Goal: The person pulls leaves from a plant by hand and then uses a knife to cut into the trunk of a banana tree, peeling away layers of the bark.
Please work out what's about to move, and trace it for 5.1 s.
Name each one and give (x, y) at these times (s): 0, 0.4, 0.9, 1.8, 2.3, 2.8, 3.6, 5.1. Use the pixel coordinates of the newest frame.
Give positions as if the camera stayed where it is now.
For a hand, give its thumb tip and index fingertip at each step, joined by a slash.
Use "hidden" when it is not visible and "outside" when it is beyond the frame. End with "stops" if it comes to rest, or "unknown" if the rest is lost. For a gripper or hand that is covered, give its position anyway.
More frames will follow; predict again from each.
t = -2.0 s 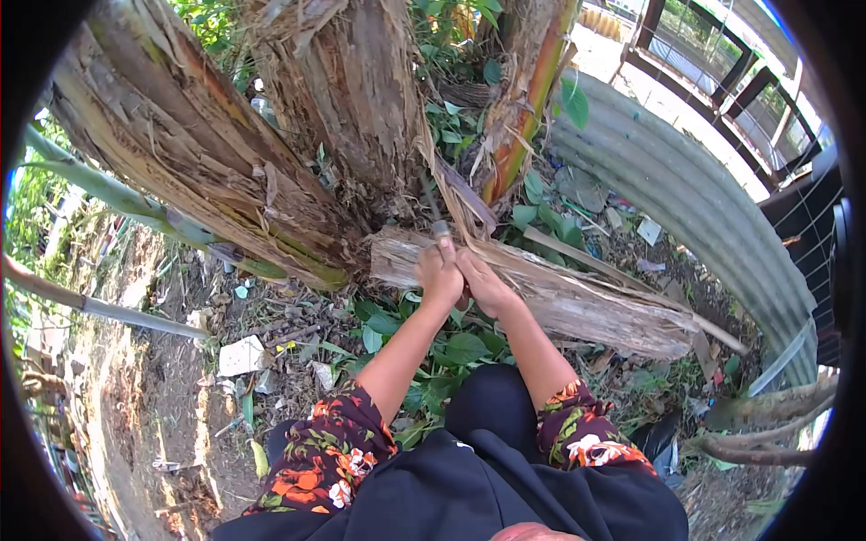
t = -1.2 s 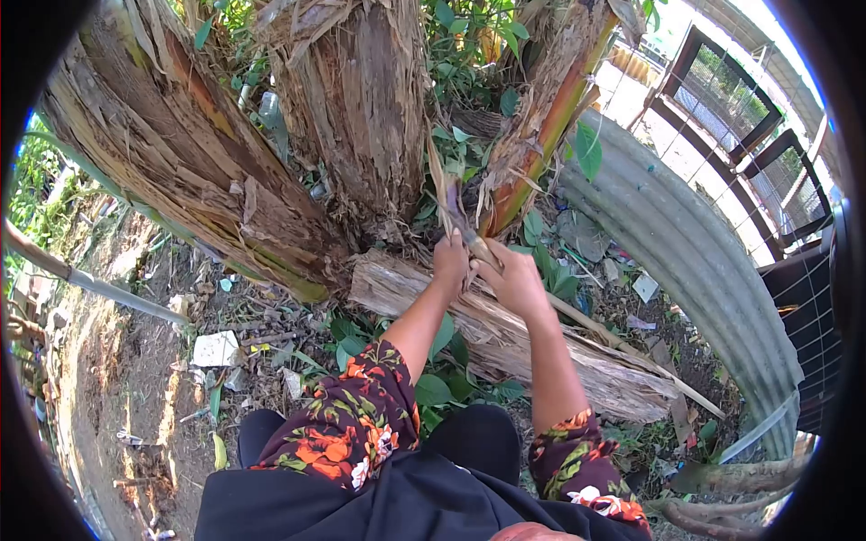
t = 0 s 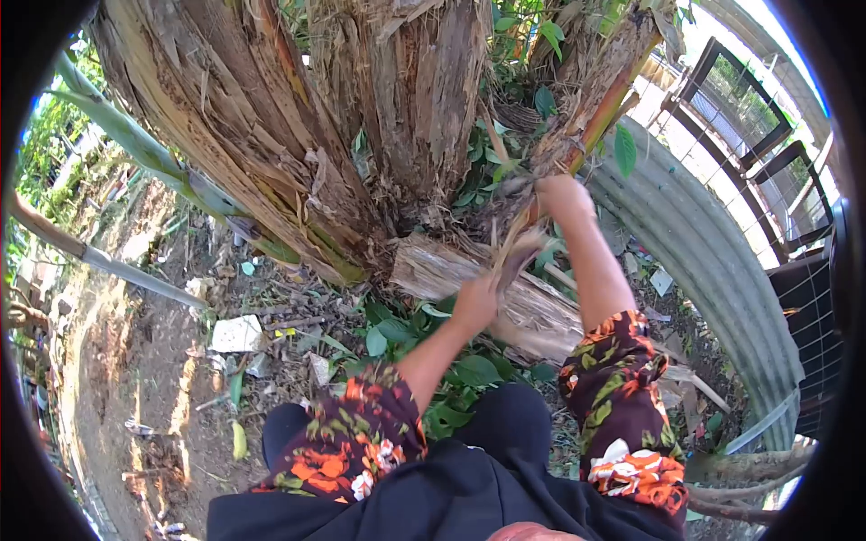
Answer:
short knife with wooden handle: (521, 187) (544, 217) (471, 197) (459, 198) (453, 198) (450, 204) (443, 211) (433, 203)
strip of dry banana bark: (511, 254) (469, 303) (496, 271) stops
left hand: (487, 278)/(483, 283) (457, 317)/(456, 330) (370, 305)/(363, 300) (430, 184)/(421, 206) (431, 220)/(424, 230) (433, 231)/(426, 245) (438, 228)/(427, 253) (430, 199)/(418, 220)
right hand: (541, 197)/(548, 196) (539, 227)/(539, 240) (459, 203)/(452, 213) (448, 175)/(442, 183) (444, 197)/(441, 207) (440, 205)/(437, 212) (452, 203)/(437, 215) (450, 181)/(436, 192)

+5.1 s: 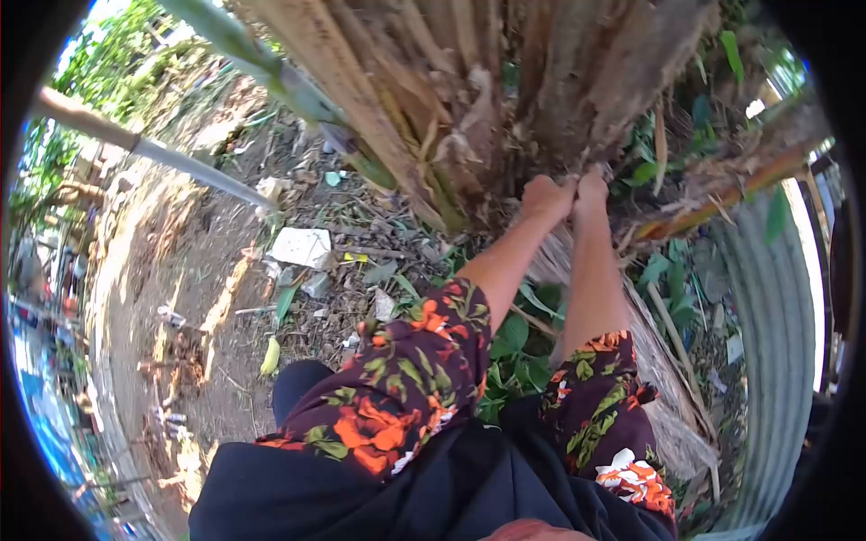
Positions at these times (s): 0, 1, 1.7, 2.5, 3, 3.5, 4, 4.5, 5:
short knife with wooden handle: (574, 179) (561, 201) (577, 186) (606, 197) (606, 198) (593, 179) (644, 184) (646, 183) (713, 235)
left hand: (576, 175)/(552, 192) (552, 217)/(539, 232) (559, 216)/(534, 235) (589, 230)/(567, 233) (569, 253)/(554, 245) (527, 257)/(521, 261) (527, 248)/(521, 249) (634, 243)/(625, 225) (599, 287)/(596, 259)
right hand: (598, 161)/(578, 166) (579, 186)/(561, 198) (567, 191)/(550, 203) (604, 203)/(594, 208) (615, 183)/(612, 189) (604, 178)/(599, 184) (634, 180)/(625, 184) (637, 190)/(620, 194) (704, 235)/(695, 240)

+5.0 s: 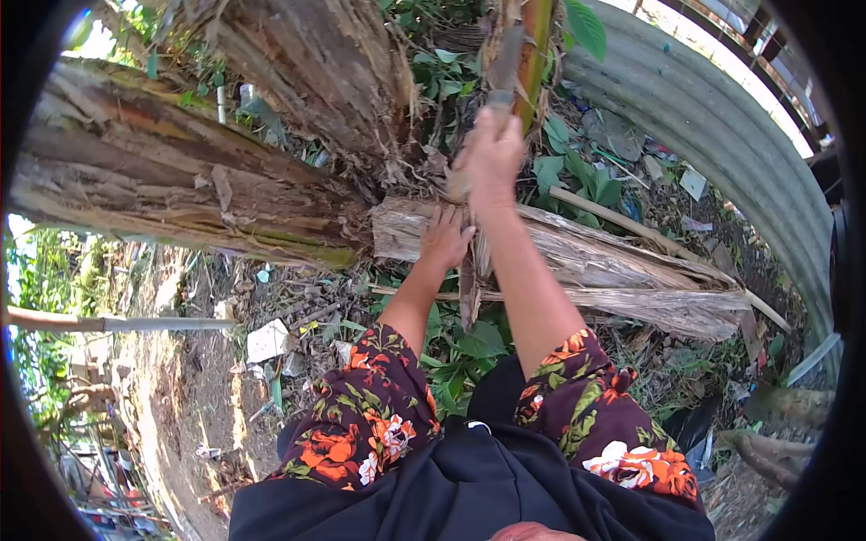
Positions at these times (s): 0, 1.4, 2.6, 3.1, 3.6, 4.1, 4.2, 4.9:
short knife with wooden handle: (499, 103) (475, 153) (471, 173) (393, 182) (392, 162) (385, 171) (440, 131) (420, 145)
left hand: (472, 228)/(458, 207) (436, 176)/(437, 177) (417, 268)/(413, 265) (370, 292)/(374, 294) (348, 222)/(329, 209) (394, 229)/(364, 212) (411, 218)/(370, 192) (387, 236)/(384, 228)
right hand: (487, 112)/(486, 123) (480, 162)/(494, 161) (473, 186)/(483, 186) (393, 173)/(407, 171) (389, 158)/(406, 162) (370, 174)/(385, 174) (412, 138)/(423, 146) (411, 157)/(414, 159)

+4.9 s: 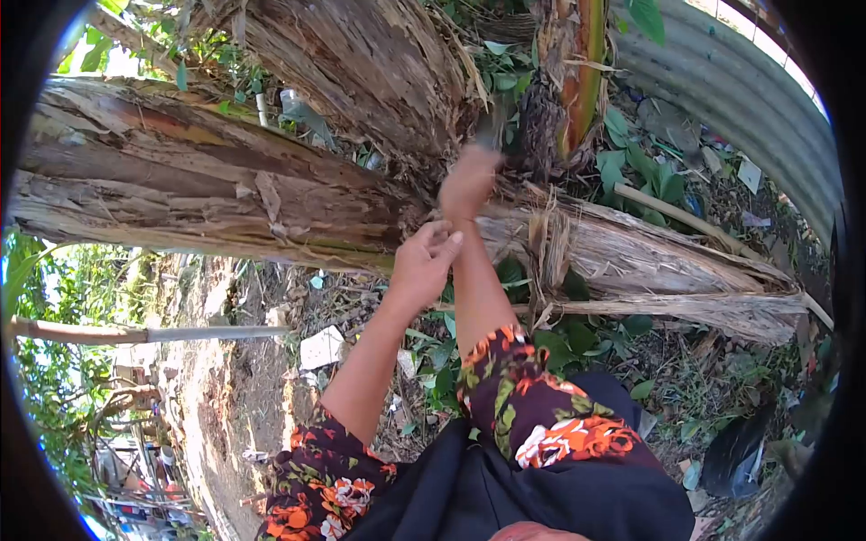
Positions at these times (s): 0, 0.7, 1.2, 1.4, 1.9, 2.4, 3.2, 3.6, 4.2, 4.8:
short knife with wooden handle: (483, 142) (461, 154) (466, 142) (563, 145) (379, 237) (279, 367) (306, 460) (257, 496) (235, 486) (250, 480)
left hand: (456, 243)/(451, 233) (423, 201)/(430, 208) (408, 220)/(414, 224) (404, 221)/(413, 225) (329, 284)/(349, 283) (285, 383)/(304, 376) (300, 469)/(316, 460) (259, 495)/(265, 492) (229, 480)/(241, 482) (246, 475)/(253, 477)
right hand: (474, 155)/(477, 158) (454, 152)/(448, 163) (466, 138)/(453, 155) (510, 142)/(495, 146) (357, 268)/(368, 271) (279, 379)/(292, 381) (302, 462)/(326, 465) (247, 496)/(264, 500) (224, 481)/(230, 480) (246, 469)/(248, 468)

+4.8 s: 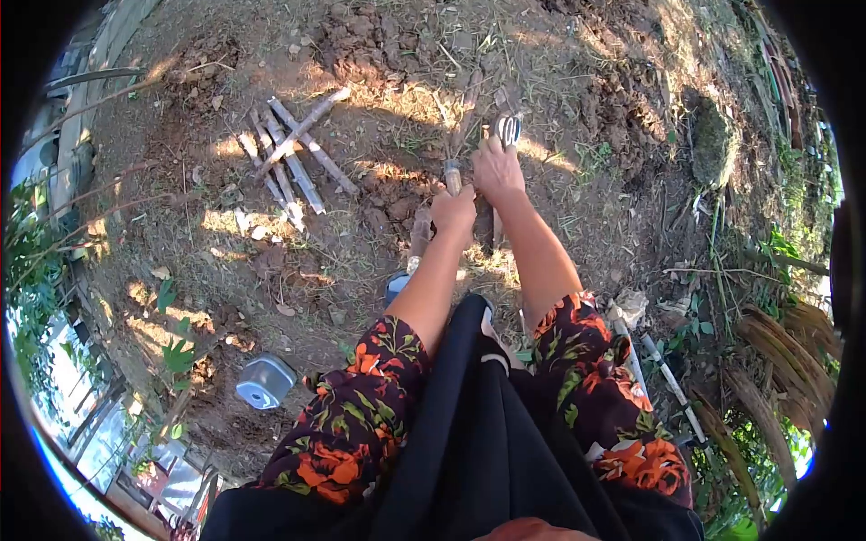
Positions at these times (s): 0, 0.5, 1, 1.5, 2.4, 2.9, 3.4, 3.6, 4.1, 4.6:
short knife with wooden handle: (452, 173) (442, 171) (436, 205) (548, 343) (480, 470) (488, 484) (483, 492) (487, 496) (510, 488) (529, 479)
long machete with curved handle: (497, 216) (503, 196) (547, 225) (521, 373) (484, 489) (493, 503) (485, 516) (491, 518) (510, 512) (534, 513)
left hand: (470, 189)/(463, 200) (459, 184)/(456, 194) (476, 234)/(467, 242) (575, 431)/(562, 425) (480, 518)/(481, 506) (485, 528)/(486, 516) (481, 531)/(479, 522) (484, 534)/(483, 525) (506, 524)/(505, 516) (519, 509)/(515, 505)
right hand: (480, 168)/(482, 161) (499, 154)/(497, 145) (601, 264)/(604, 262) (524, 429)/(514, 414) (474, 510)/(468, 498) (481, 518)/(477, 511) (477, 529)/(471, 525) (481, 533)/(475, 528) (504, 525)/(497, 522) (524, 525)/(523, 522)

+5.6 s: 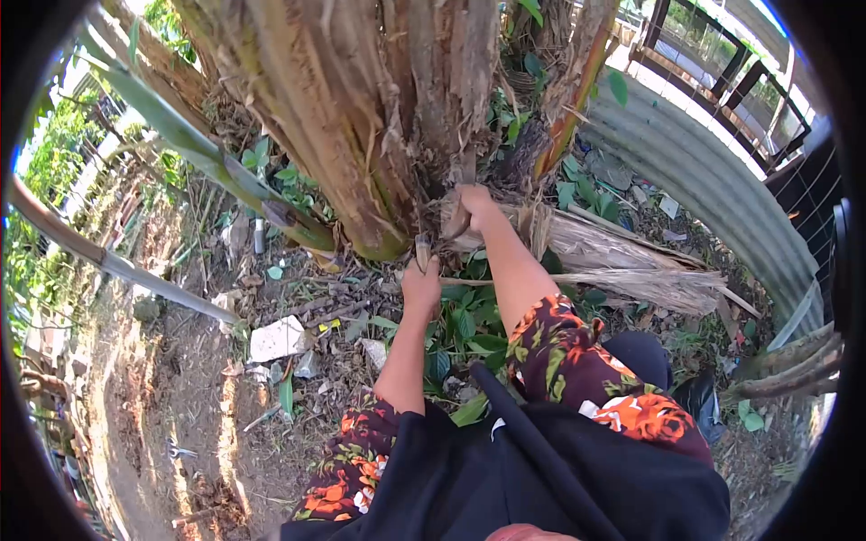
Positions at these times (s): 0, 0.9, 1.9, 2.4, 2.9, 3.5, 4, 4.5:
short knife with wooden handle: (422, 248) (402, 273) (419, 343) stops
long machete with curved handle: (460, 183) (510, 153) (470, 186) (480, 174) (518, 153) (475, 171) (487, 157) (550, 161)
left hand: (436, 256)/(431, 265) (417, 277)/(403, 266) (476, 63)/(483, 41) (471, 77)/(473, 54) (449, 92)/(448, 69) (442, 87)/(450, 63) (447, 80)/(451, 61) (475, 102)/(459, 86)
right hand: (456, 184)/(458, 193) (494, 183)/(496, 188) (465, 200)/(472, 204) (481, 184)/(484, 190) (485, 176)/(484, 180) (472, 179)/(471, 188) (491, 173)/(493, 177) (504, 159)/(507, 161)

